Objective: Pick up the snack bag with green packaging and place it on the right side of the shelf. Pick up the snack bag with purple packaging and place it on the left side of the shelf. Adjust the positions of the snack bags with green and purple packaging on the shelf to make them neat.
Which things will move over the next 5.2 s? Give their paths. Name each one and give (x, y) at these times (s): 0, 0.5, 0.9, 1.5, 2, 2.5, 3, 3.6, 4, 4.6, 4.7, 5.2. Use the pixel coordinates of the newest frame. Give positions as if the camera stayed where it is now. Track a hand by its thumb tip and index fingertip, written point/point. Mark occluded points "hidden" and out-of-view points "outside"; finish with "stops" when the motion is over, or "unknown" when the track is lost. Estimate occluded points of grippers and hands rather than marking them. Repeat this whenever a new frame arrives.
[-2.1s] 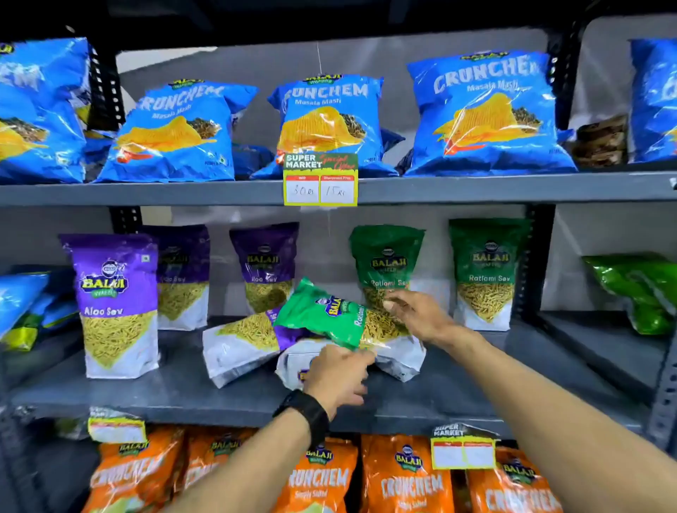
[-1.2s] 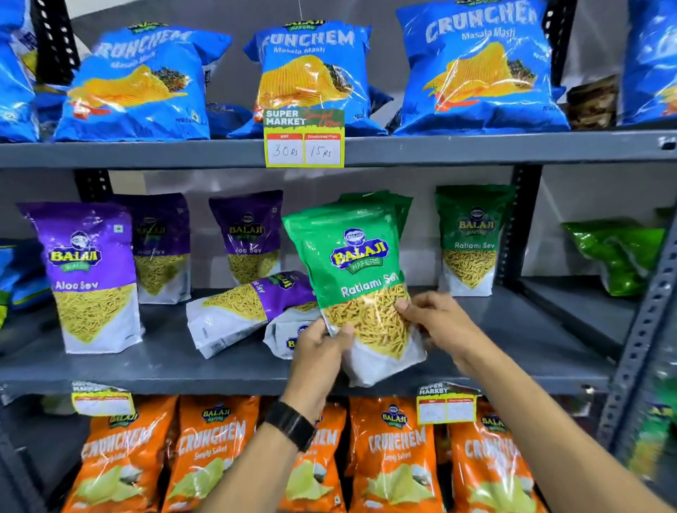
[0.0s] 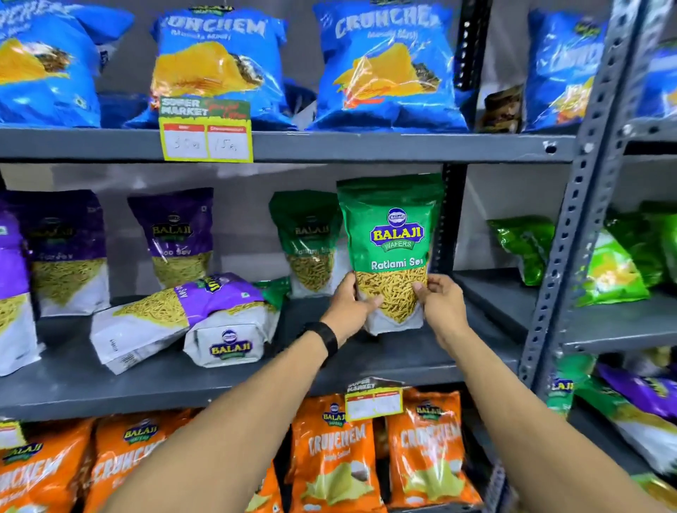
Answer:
green Ratlami Sev snack bag: (391, 256) (402, 267) stops
green Ratlami Sev snack bag: (235, 328) (235, 328) (235, 328) (220, 329) (273, 365) (208, 351) (171, 347) (291, 267) (298, 272) (289, 270) stops
purple Aloo Sev snack bag: (169, 314) (169, 314) (169, 314) (169, 314) (169, 314) (169, 314) (169, 314) (169, 314) (169, 314) (169, 314) (162, 319) (110, 387)
left hand: (380, 302)/(372, 284) (387, 313)/(378, 290) (241, 304)/(239, 285) (209, 306)/(216, 326) (270, 351)/(273, 379) (191, 446)/(191, 391) (144, 481)/(143, 401) (278, 328)/(261, 299) (283, 331)/(267, 301) (128, 296)/(132, 299) (124, 309)/(129, 307) (65, 404)/(88, 395)
right hand: (411, 285)/(418, 282) (419, 301)/(432, 290) (323, 308)/(330, 306) (240, 319)/(250, 321) (288, 344)/(319, 357) (244, 455)/(281, 394) (222, 479)/(255, 400) (305, 333)/(321, 300) (308, 330)/(327, 299) (180, 342)/(196, 343) (154, 339)/(166, 347) (104, 436)/(113, 422)

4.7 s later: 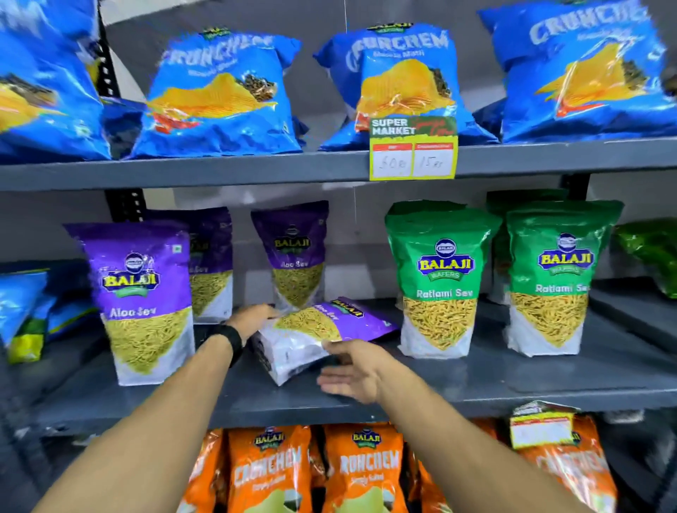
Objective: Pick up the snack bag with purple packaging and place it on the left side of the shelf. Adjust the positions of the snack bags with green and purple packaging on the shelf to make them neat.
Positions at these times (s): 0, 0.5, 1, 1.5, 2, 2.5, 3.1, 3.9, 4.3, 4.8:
green Ratlami Sev snack bag: (441, 285) (441, 285) (441, 285) (441, 285) (441, 285) (441, 285) (441, 285) (441, 285) (441, 285) (462, 285)
purple Aloo Sev snack bag: (317, 332) (311, 406) (341, 373) (355, 381) (282, 291) (293, 304) (272, 300) stops
left hand: (276, 322)/(278, 319) (262, 416)/(276, 408) (294, 463)/(285, 408) (301, 477)/(286, 412) (251, 347)/(248, 316) (271, 365)/(263, 332) (258, 363)/(243, 330) (247, 370)/(239, 322) (387, 353)/(376, 320) (464, 344)/(438, 318)
right hand: (317, 353)/(320, 360) (310, 452)/(313, 437) (384, 464)/(375, 383) (397, 467)/(393, 389) (303, 347)/(308, 304) (313, 369)/(324, 320) (298, 359)/(308, 322) (314, 367)/(335, 321) (463, 349)/(474, 326) (482, 343)/(485, 316)

